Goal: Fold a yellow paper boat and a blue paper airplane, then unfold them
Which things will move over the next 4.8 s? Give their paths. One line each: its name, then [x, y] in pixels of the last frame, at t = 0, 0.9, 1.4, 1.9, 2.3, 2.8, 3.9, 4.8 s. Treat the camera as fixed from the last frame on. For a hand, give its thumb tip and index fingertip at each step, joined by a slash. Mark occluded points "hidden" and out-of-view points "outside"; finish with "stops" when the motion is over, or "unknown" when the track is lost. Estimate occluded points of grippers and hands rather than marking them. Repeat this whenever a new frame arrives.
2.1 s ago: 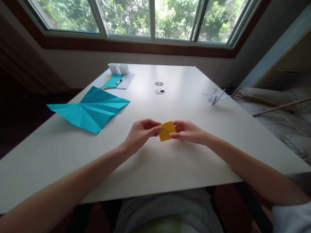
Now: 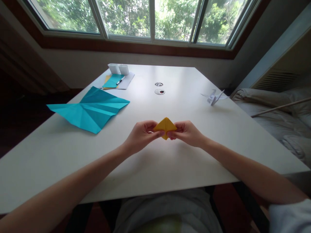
yellow paper boat: [166, 127] [166, 127] [166, 131] [166, 136] stops
left hand: [165, 135]/[165, 130] [165, 133]/[166, 133] [164, 130]/[166, 135] [162, 131]/[163, 131] [164, 134]/[165, 133] [166, 135]/[167, 134] [164, 133]/[165, 133] [157, 134]/[157, 134]
right hand: [169, 135]/[167, 135] [168, 139]/[168, 140] [170, 130]/[169, 135] [170, 130]/[168, 130] [171, 132]/[169, 133] [171, 134]/[171, 135] [171, 133]/[173, 133] [181, 131]/[182, 132]

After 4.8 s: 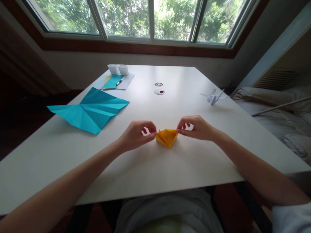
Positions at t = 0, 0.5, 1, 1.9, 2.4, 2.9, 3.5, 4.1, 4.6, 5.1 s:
yellow paper boat: [167, 137] [167, 137] [163, 137] [163, 136] [162, 137] [163, 135] [166, 136] [165, 136] [168, 136] [168, 125]
left hand: [155, 134]/[156, 134] [154, 134]/[155, 136] [154, 129]/[157, 127] [158, 139]/[161, 138] [159, 137]/[159, 139] [161, 143]/[162, 136] [166, 144]/[166, 138] [167, 146]/[166, 141] [166, 142]/[166, 127] [168, 140]/[168, 122]
right hand: [180, 131]/[180, 132] [180, 132]/[179, 132] [174, 145]/[170, 142] [174, 144]/[170, 143] [172, 145]/[167, 146] [171, 146]/[166, 144] [168, 139]/[169, 137] [167, 140]/[163, 137] [169, 135]/[169, 135] [171, 123]/[172, 125]

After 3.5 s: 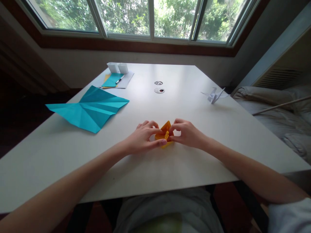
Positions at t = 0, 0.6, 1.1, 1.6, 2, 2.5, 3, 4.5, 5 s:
yellow paper boat: [166, 135] [165, 134] [168, 135] [168, 124] [167, 126] [163, 128] [167, 130] [168, 133] [167, 133]
left hand: [166, 143]/[166, 137] [167, 145]/[166, 140] [166, 141]/[166, 126] [169, 139]/[168, 120] [169, 135]/[168, 123] [164, 129]/[165, 123] [167, 131]/[165, 132] [168, 133]/[165, 134] [166, 134]/[166, 134]
right hand: [168, 138]/[169, 136] [167, 139]/[163, 136] [169, 134]/[169, 133] [171, 121]/[172, 124] [168, 127]/[169, 128] [167, 127]/[166, 120] [168, 126]/[166, 125] [172, 121]/[178, 121] [175, 124]/[171, 124]

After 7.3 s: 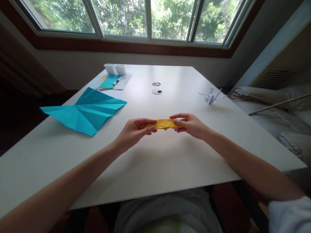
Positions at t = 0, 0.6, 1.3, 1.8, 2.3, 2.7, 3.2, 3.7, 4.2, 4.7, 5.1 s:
yellow paper boat: [165, 124] [163, 124] [161, 132] [161, 133] [163, 136] [164, 137] [161, 137] [162, 133] [164, 125] [168, 125] [168, 123]
left hand: [157, 128]/[158, 122] [156, 126]/[157, 126] [156, 129]/[156, 130] [156, 131]/[158, 130] [161, 139]/[161, 133] [161, 142]/[162, 134] [161, 143]/[162, 134] [159, 145]/[159, 130] [159, 131]/[159, 127] [159, 135]/[163, 126] [162, 138]/[164, 126]
right hand: [173, 120]/[169, 119] [175, 122]/[172, 121] [173, 131]/[167, 132] [171, 134]/[168, 135] [170, 138]/[169, 136] [167, 145]/[167, 133] [165, 140]/[166, 137] [166, 134]/[167, 134] [162, 133]/[158, 128] [162, 128]/[161, 125] [166, 127]/[163, 123]

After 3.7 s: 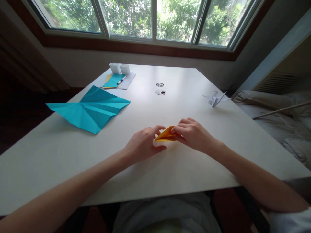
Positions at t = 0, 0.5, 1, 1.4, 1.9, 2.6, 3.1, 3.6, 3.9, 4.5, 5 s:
yellow paper boat: [168, 134] [172, 126] [175, 126] [175, 124] [172, 138] [170, 139] [172, 140] [176, 137] [172, 138] [170, 138] [169, 139]
left hand: [165, 146]/[165, 131] [167, 133]/[165, 128] [167, 136]/[170, 127] [169, 139]/[170, 127] [168, 140]/[168, 139] [169, 141]/[169, 135] [169, 142]/[170, 135] [169, 140]/[168, 133] [166, 141]/[165, 135] stops
right hand: [172, 135]/[173, 135] [169, 135]/[165, 129] [170, 130]/[168, 126] [173, 129]/[170, 124] [178, 141]/[179, 146] [175, 141]/[175, 147] [175, 142]/[175, 147] [190, 141]/[185, 137] [184, 138]/[179, 135] [174, 141]/[173, 138] [170, 138]/[174, 142]

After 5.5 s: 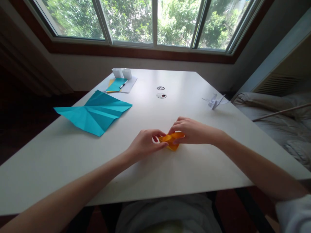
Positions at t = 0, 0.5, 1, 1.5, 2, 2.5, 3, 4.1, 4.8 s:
yellow paper boat: [172, 140] [173, 138] [172, 140] [174, 139] [167, 123] [166, 116] [167, 126] [179, 110] [223, 110]
left hand: [169, 144]/[168, 138] [162, 141]/[163, 135] [161, 138]/[161, 140] [160, 135]/[153, 144] [158, 129]/[151, 134] [157, 125]/[151, 125] [153, 124]/[148, 132] [145, 119]/[140, 127] [147, 121]/[141, 128]
right hand: [174, 143]/[171, 138] [189, 142]/[181, 132] [186, 138]/[185, 137] [184, 130]/[184, 132] [181, 126]/[180, 123] [183, 123]/[182, 120] [183, 123]/[181, 122] [181, 111]/[184, 112] [225, 111]/[225, 111]

